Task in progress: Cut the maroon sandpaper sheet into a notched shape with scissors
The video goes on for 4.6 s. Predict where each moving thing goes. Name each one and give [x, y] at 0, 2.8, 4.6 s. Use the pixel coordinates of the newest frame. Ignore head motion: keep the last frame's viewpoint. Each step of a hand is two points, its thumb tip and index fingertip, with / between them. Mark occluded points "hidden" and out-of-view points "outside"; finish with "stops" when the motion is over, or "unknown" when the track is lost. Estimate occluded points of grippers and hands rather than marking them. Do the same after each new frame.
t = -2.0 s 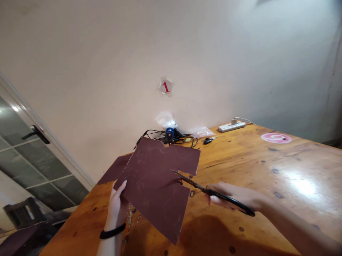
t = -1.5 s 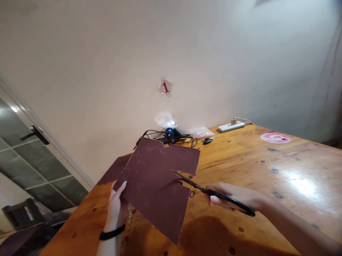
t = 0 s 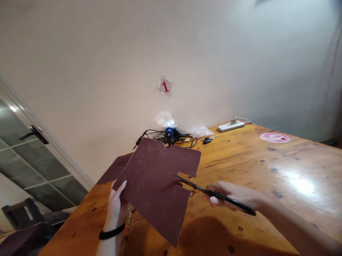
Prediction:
maroon notched sandpaper sheet: [158, 183] [191, 185] [158, 171]
large black-handled scissors: [206, 192] [255, 176] [211, 196]
left hand: [127, 179]/[122, 172] [156, 183]/[156, 179] [130, 182]/[130, 178]
right hand: [207, 203]/[217, 202] [211, 181]/[216, 183] [203, 212]/[203, 213]

